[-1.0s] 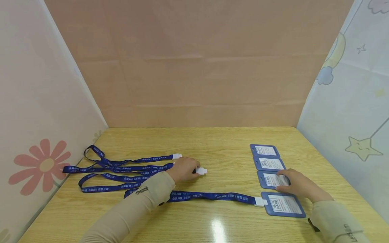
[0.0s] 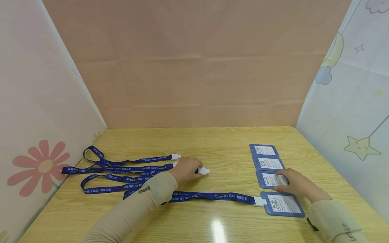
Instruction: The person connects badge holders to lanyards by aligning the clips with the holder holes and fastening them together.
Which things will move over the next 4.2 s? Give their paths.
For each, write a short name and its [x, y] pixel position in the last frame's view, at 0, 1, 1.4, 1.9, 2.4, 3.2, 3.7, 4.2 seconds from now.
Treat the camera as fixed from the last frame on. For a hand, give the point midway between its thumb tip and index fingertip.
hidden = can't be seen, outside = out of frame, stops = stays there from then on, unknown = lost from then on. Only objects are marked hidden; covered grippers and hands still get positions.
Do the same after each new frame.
blue lanyard with white clip: [137, 180] [140, 180] [141, 180] [142, 180] [143, 180] [144, 180] stops
left hand: [205, 175] [207, 175] [208, 176] [210, 176] [211, 176] [212, 176] stops

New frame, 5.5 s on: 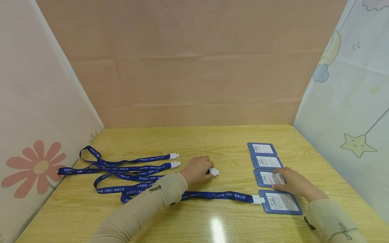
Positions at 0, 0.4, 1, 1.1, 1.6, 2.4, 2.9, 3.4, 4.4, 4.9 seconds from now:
blue lanyard with white clip: [148, 179] [148, 179] [150, 178] [150, 178] [151, 179] [151, 178] [152, 178] [154, 178] stops
left hand: [216, 175] [217, 175] [218, 174] [219, 174] [219, 174] [220, 174] [221, 175] [222, 175] stops

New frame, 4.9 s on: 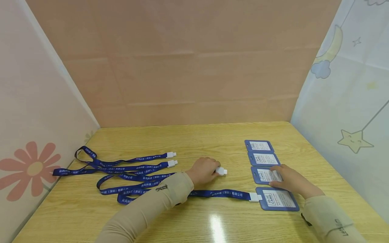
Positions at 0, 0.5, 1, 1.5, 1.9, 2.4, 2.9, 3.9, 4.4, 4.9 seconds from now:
blue lanyard with white clip: [154, 178] [156, 178] [158, 178] [158, 178] [159, 178] [162, 178] [164, 178] [168, 178] stops
left hand: [222, 174] [224, 174] [226, 174] [226, 174] [227, 174] [230, 174] [232, 174] [236, 175] stops

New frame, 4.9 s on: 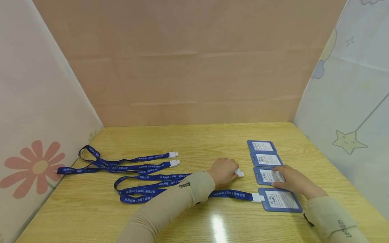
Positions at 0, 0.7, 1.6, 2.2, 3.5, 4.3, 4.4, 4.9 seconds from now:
blue lanyard with white clip: [173, 178] [176, 178] [180, 178] [184, 177] [185, 177] [185, 178] [185, 177] [189, 178]
left hand: [240, 176] [243, 177] [248, 178] [251, 178] [252, 179] [251, 182] [248, 179] [191, 160]
right hand: [278, 181] [278, 181] [277, 181] [278, 181] [277, 182] [275, 182] [275, 183] [276, 172]

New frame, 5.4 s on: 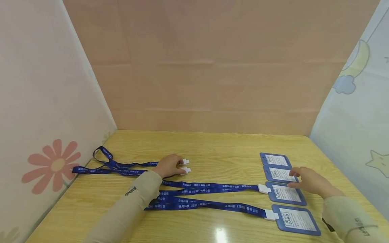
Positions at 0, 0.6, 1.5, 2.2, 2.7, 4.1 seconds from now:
right hand: [295, 185] [296, 184] [295, 183] [291, 180] [289, 179] [287, 178]

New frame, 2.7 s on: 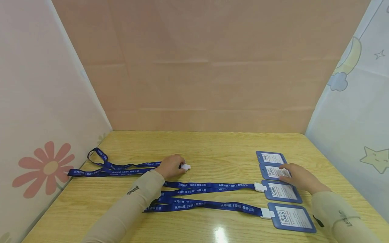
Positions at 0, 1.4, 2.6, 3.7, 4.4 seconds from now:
blue lanyard with white clip: [128, 172] [129, 172] [132, 172] [133, 172] [135, 172]
left hand: [188, 171] [189, 171] [191, 171] [193, 171] [196, 171]

